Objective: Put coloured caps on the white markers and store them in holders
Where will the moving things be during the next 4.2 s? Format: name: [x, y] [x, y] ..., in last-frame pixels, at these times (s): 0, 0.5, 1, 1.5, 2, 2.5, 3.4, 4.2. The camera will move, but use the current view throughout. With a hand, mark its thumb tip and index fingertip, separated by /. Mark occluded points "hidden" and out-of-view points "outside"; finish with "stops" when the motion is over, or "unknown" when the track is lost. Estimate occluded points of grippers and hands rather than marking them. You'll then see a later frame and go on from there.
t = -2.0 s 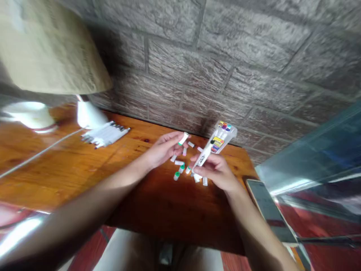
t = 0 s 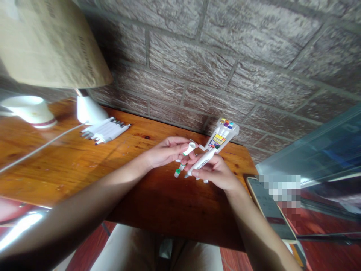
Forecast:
white dual-tip marker: [202, 162] [202, 159] [202, 161] [202, 160] [203, 161] [217, 149] [225, 142] [221, 145]
left hand: [188, 147]/[194, 152] [187, 146]/[196, 152] [187, 147]/[195, 155] [188, 147]/[196, 153] [187, 148]/[194, 156] [186, 145]/[195, 145] [193, 157]/[197, 153] [193, 160]/[194, 152]
right hand: [192, 175]/[189, 165] [192, 176]/[189, 165] [193, 175]/[188, 164] [192, 175]/[189, 165] [193, 175]/[189, 163] [207, 159]/[205, 150] [225, 143]/[218, 141] [222, 143]/[215, 143]

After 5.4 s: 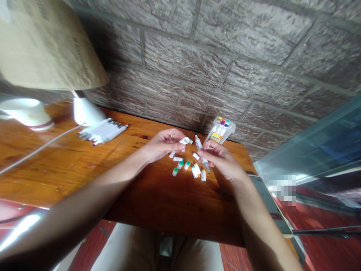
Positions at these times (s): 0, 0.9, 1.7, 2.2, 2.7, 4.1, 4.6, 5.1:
white dual-tip marker: [202, 154] [197, 157] [202, 152] [195, 154] [201, 153] [212, 146] [239, 141] [220, 153]
left hand: [185, 148]/[184, 140] [187, 149]/[186, 141] [188, 151]/[187, 142] [189, 146]/[188, 138] [187, 147]/[189, 137] [187, 141]/[190, 143] [186, 143]/[188, 140] [185, 147]/[185, 140]
right hand: [199, 153]/[205, 153] [195, 152]/[193, 157] [196, 158]/[199, 154] [192, 161]/[190, 153] [197, 154]/[195, 147] [222, 132]/[213, 137] [233, 148]/[236, 138] [226, 157]/[225, 156]

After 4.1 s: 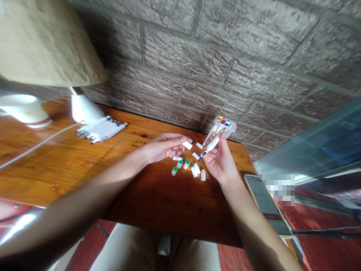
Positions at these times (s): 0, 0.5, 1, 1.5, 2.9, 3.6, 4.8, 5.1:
white dual-tip marker: [212, 145] [241, 140] [220, 152] [196, 153] [193, 157] [199, 152] [213, 144] [213, 144]
white cap with green top: [187, 145] [185, 140] [186, 143] [185, 142] [185, 144] [182, 139] [183, 142] [185, 152]
left hand: [187, 140]/[190, 142] [185, 142]/[188, 139] [185, 146]/[184, 138] [185, 145]/[187, 137] [186, 148]/[188, 138] [181, 140]/[189, 130] [182, 142]/[189, 126] [187, 154]/[191, 148]
right hand: [223, 131]/[213, 135] [234, 147]/[237, 137] [227, 156]/[226, 155] [192, 165]/[189, 146] [190, 169]/[183, 152] [194, 163]/[188, 144] [209, 151]/[205, 134] [210, 150]/[205, 133]

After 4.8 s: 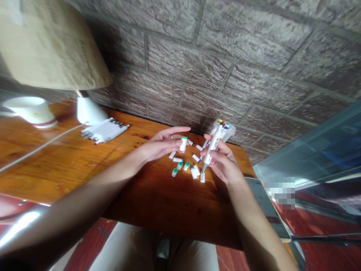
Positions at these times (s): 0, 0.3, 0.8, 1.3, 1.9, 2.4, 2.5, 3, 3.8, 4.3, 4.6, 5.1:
white dual-tip marker: [212, 147] [213, 146] [211, 147] [211, 148] [211, 148] [202, 153] [203, 152] [203, 151] [204, 152] [199, 153] [198, 154] [193, 159]
white cap with green top: [183, 144] [186, 154] [186, 161] [183, 162] stops
white cap with green top: [187, 166] [187, 166] [187, 166] [188, 167] [183, 141] [180, 133] [180, 134] [179, 133] [179, 138] [183, 138] [182, 138] [185, 145]
left hand: [182, 144]/[190, 129] [188, 156]/[191, 150] [186, 162]/[191, 161] [191, 169]/[195, 164] [185, 136]/[188, 135] [180, 127]/[179, 132] [179, 126]/[178, 132] [178, 128]/[180, 131] [180, 133]/[183, 131] [182, 135]/[187, 129] [184, 137]/[186, 131] [187, 148]/[187, 140]
right hand: [209, 153]/[204, 136] [209, 152]/[205, 136] [208, 152]/[203, 137] [208, 152]/[202, 137] [208, 152]/[202, 137] [199, 154]/[194, 146] [199, 153]/[195, 147] [200, 153]/[196, 148] [201, 154]/[198, 150] [195, 158]/[192, 152] [193, 159]/[188, 153] [189, 165]/[186, 162]

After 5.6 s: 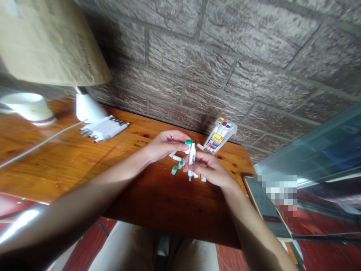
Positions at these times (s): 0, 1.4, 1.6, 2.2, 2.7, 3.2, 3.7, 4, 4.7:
white dual-tip marker: [192, 159] [191, 159] [191, 160] [192, 159] [220, 145] [216, 151] [222, 154] [225, 153] [210, 154]
white cap with green top: [188, 145] [187, 145] [187, 146] [187, 145] [185, 137] [186, 139] stops
left hand: [189, 149]/[189, 141] [188, 150]/[189, 141] [188, 150]/[189, 141] [188, 147]/[189, 137] [184, 133]/[183, 132] [186, 136]/[186, 136] [185, 135]/[185, 136] [186, 135]/[185, 136] [189, 136]/[185, 140]
right hand: [187, 168]/[184, 163] [186, 168]/[183, 163] [186, 168]/[183, 162] [187, 168]/[183, 162] [212, 143]/[209, 135] [202, 148]/[201, 141] [207, 147]/[205, 142] [208, 146]/[208, 142] [198, 151]/[197, 145]

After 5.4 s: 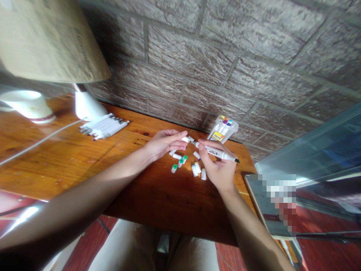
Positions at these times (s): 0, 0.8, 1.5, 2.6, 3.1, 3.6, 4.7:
white dual-tip marker: [214, 152] [212, 152] [233, 145] [227, 145] stops
white cap with green top: [185, 139] [185, 140] [186, 141] [188, 150] [188, 152] [184, 139] [188, 141]
left hand: [189, 133]/[184, 137] [189, 133]/[185, 138] [189, 134]/[184, 137] [191, 143]/[187, 144] [192, 146]/[189, 147] [187, 129]/[185, 137] [189, 137]/[191, 134]
right hand: [201, 147]/[199, 143] [198, 148]/[197, 143] [224, 136]/[217, 143] [218, 137]/[212, 147] stops

